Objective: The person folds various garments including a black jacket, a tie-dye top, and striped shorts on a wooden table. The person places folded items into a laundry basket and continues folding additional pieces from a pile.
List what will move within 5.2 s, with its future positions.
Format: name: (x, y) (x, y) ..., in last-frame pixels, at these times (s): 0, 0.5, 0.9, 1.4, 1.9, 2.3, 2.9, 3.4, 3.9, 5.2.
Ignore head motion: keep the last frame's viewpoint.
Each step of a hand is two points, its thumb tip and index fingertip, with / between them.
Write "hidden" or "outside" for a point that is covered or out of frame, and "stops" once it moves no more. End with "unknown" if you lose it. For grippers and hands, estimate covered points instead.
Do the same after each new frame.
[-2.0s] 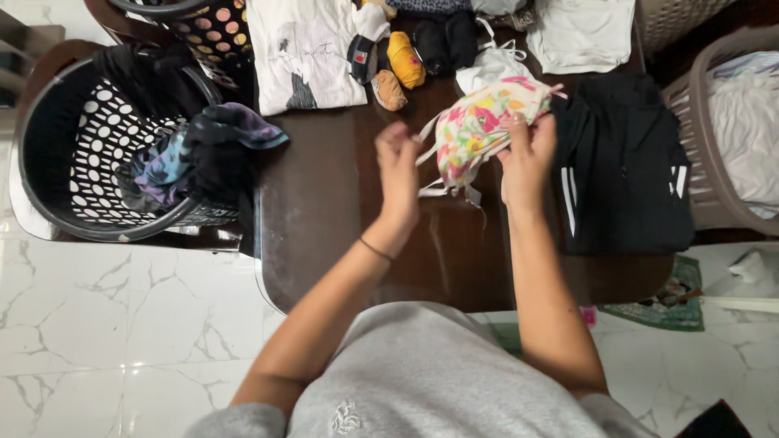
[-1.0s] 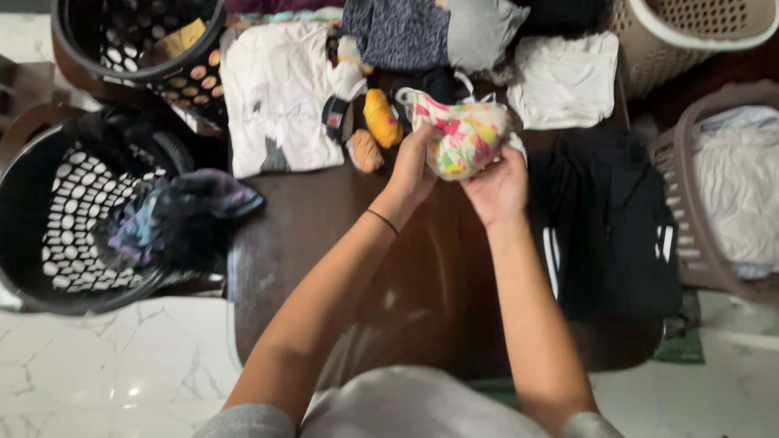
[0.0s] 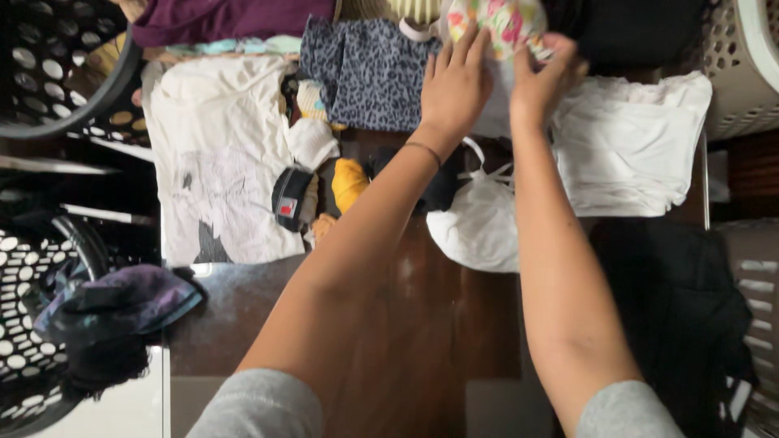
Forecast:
floral bikini top: (495, 22) (506, 9) (506, 9) hidden hidden hidden hidden hidden hidden hidden
blue and purple tie-dye top: (119, 304) (119, 304) (119, 304) (160, 299) (126, 287) (305, 298) (429, 305) (400, 305) (375, 346) (407, 324)
left hand: (485, 79)/(482, 29) (454, 132)/(455, 90) (324, 221)/(314, 182) (117, 367)/(95, 341) (107, 354)/(59, 330) (109, 406)/(109, 363) (313, 321)/(279, 291) (304, 347)/(285, 322) (423, 348)/(434, 348) (352, 312)/(376, 313)
right hand: (519, 47)/(547, 40) (465, 105)/(484, 83) (317, 190)/(306, 178) (144, 343)/(106, 323) outside (454, 283)/(456, 278) (539, 301)/(556, 284) (479, 309)/(490, 295) (441, 395)/(440, 383) (556, 325)/(534, 322)

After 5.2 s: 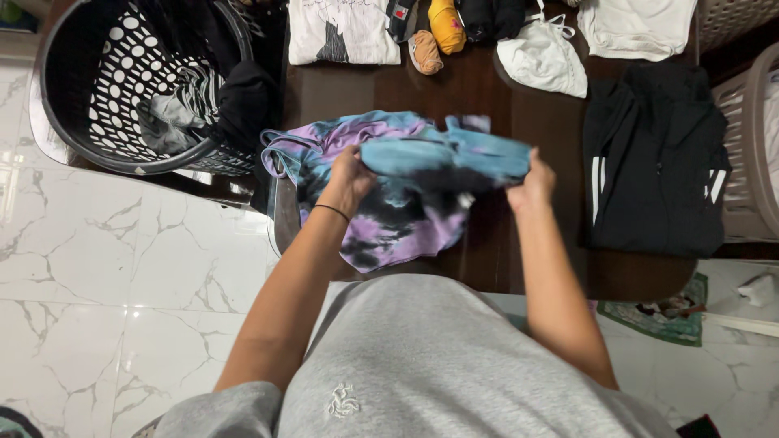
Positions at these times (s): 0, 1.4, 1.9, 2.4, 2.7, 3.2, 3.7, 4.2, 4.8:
blue and purple tie-dye top: (408, 176) (432, 133) (418, 134) (436, 159) (416, 163) (376, 88) (421, 116) (423, 128) (448, 165)
left hand: (369, 142)/(387, 146) (345, 98)/(366, 94) (327, 93)/(343, 80) (417, 128)/(435, 133) (405, 122)/(424, 130) (238, 73)/(239, 45) (326, 153)/(322, 159) (322, 156)/(320, 157) (334, 126)/(324, 123)
right hand: (526, 144)/(510, 146) (520, 119)/(502, 111) (484, 175)/(490, 173) (431, 149)/(428, 144) (436, 143)/(422, 148) outside/(759, 79) (552, 153)/(565, 147) (526, 143)/(529, 143) (623, 148)/(626, 140)

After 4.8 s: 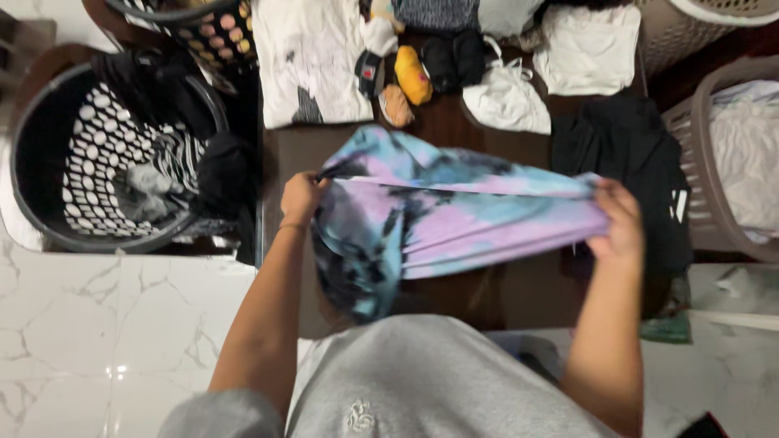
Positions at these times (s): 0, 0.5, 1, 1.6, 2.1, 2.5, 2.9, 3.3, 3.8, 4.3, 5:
blue and purple tie-dye top: (438, 213) (464, 216) (371, 54) (372, 182) (396, 214) (404, 243) (392, 111) (369, 182) (379, 199) (372, 202) (377, 207)
left hand: (329, 180)/(320, 177) (318, 166)/(327, 169) (157, 121)/(160, 108) (161, 135)/(157, 129) (200, 221)/(211, 224) (279, 225)/(284, 229) (129, 59)/(111, 48) (223, 251)/(217, 238) (324, 244)/(317, 212) (349, 195)/(347, 168) (341, 192)/(330, 163)
right hand: (597, 194)/(598, 185) (632, 180)/(629, 165) (675, 123)/(692, 109) (578, 155)/(580, 152) (552, 252)/(551, 243) (520, 218)/(530, 223) (613, 119)/(621, 112) (511, 222)/(523, 211) (433, 239)/(443, 206) (489, 178)/(481, 168) (575, 172)/(582, 169)

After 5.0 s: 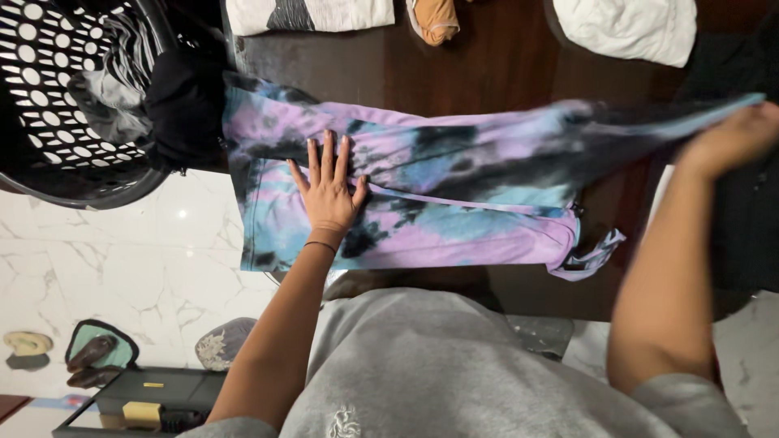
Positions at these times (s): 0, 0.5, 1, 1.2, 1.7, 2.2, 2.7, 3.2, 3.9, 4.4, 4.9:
blue and purple tie-dye top: (414, 183) (417, 202) (444, 248) (447, 246) (446, 229) (445, 241) (437, 236) (415, 236) (461, 284) (463, 249) (483, 272)
left hand: (363, 173)/(343, 134) (268, 119)/(268, 99) (305, 298)/(299, 286) (292, 261)/(273, 254) (299, 218)/(281, 219) (293, 246)/(266, 263) (287, 231)/(258, 217) (261, 239)/(249, 238) (303, 299)/(276, 241) (347, 258)/(335, 241) (421, 276)/(408, 254)
right hand: (734, 104)/(749, 97) (563, 153)/(576, 147) (632, 239)/(620, 235) (569, 242)/(587, 215) (525, 246)/(552, 207) (530, 253)/(558, 214) (526, 251)/(555, 212) (574, 289)/(603, 264) (620, 242)/(618, 230) (478, 270)/(489, 234) (435, 314)/(449, 256)

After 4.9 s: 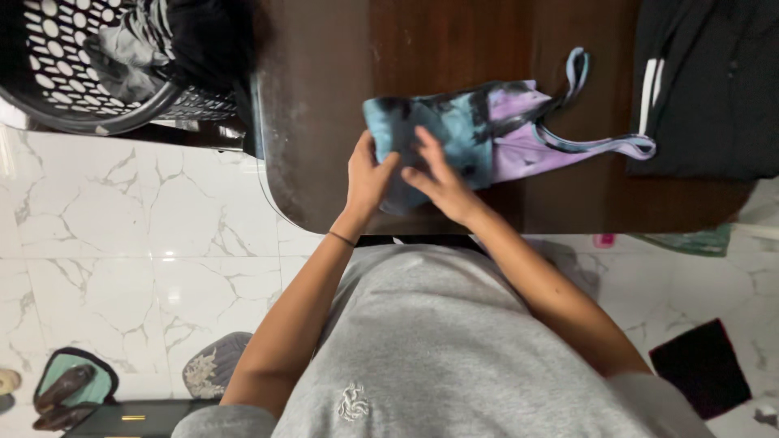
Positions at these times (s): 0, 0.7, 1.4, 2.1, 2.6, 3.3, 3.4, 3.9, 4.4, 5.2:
blue and purple tie-dye top: (450, 140) (442, 149) (472, 125) (503, 78) outside outside outside outside outside outside
left hand: (396, 153)/(384, 137) (404, 150)/(380, 139) (407, 150)/(418, 137) (467, 102)/(445, 64) outside outside outside outside outside outside
right hand: (406, 172)/(419, 130) (478, 157)/(497, 134) (539, 93)/(487, 78) (540, 66)/(533, 19) outside outside outside outside outside outside

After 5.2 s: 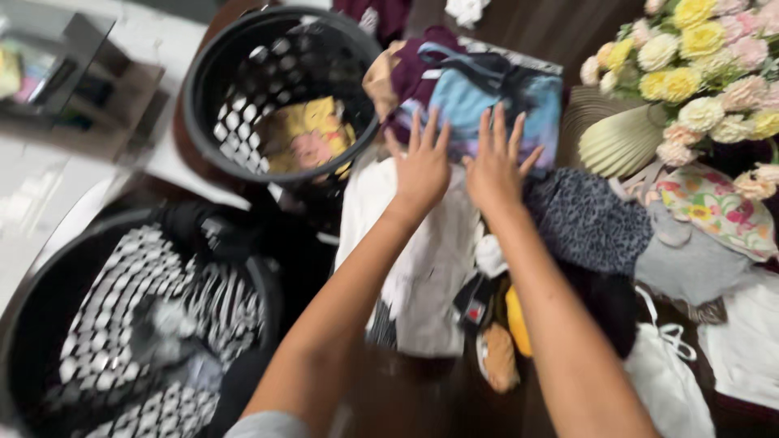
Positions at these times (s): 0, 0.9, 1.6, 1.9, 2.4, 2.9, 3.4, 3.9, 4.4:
grey striped shorts with black waistband: (173, 321) (197, 251) (125, 340) outside outside outside outside outside outside
left hand: (443, 157)/(445, 122) (154, 323)/(149, 306) (166, 352)/(151, 325) (227, 409)/(240, 366) outside outside outside outside outside
right hand: (466, 163)/(488, 113) (233, 293)/(220, 279) (187, 300)/(180, 283) (277, 419)/(297, 353) outside outside outside outside outside

